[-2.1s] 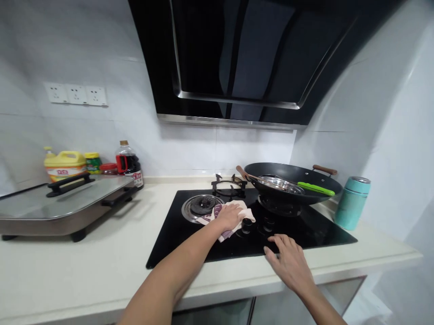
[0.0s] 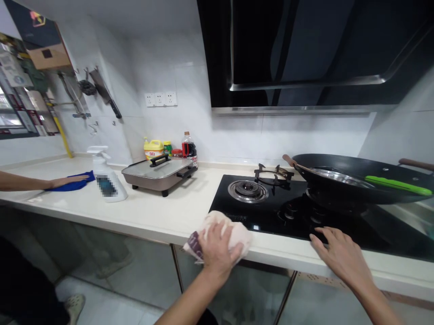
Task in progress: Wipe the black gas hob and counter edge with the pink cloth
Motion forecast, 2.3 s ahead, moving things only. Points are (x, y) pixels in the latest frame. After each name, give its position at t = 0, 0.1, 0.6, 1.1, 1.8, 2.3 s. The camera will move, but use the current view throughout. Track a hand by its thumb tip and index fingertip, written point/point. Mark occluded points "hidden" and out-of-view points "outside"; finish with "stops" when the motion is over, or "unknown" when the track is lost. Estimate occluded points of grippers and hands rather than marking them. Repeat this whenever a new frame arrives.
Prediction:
pink cloth with purple trim: (218, 239) (241, 243) (284, 255) (249, 246) (303, 254) (408, 258)
left hand: (239, 244)/(233, 228) (266, 260)/(258, 236) (312, 282)/(308, 244) (204, 205)/(208, 202) (208, 212)/(205, 209) (208, 213)/(205, 209)
right hand: (315, 236)/(316, 230) (314, 237)/(315, 230) (313, 239)/(306, 228) (236, 268)/(238, 231) (310, 271)/(308, 244) (413, 242)/(416, 233)

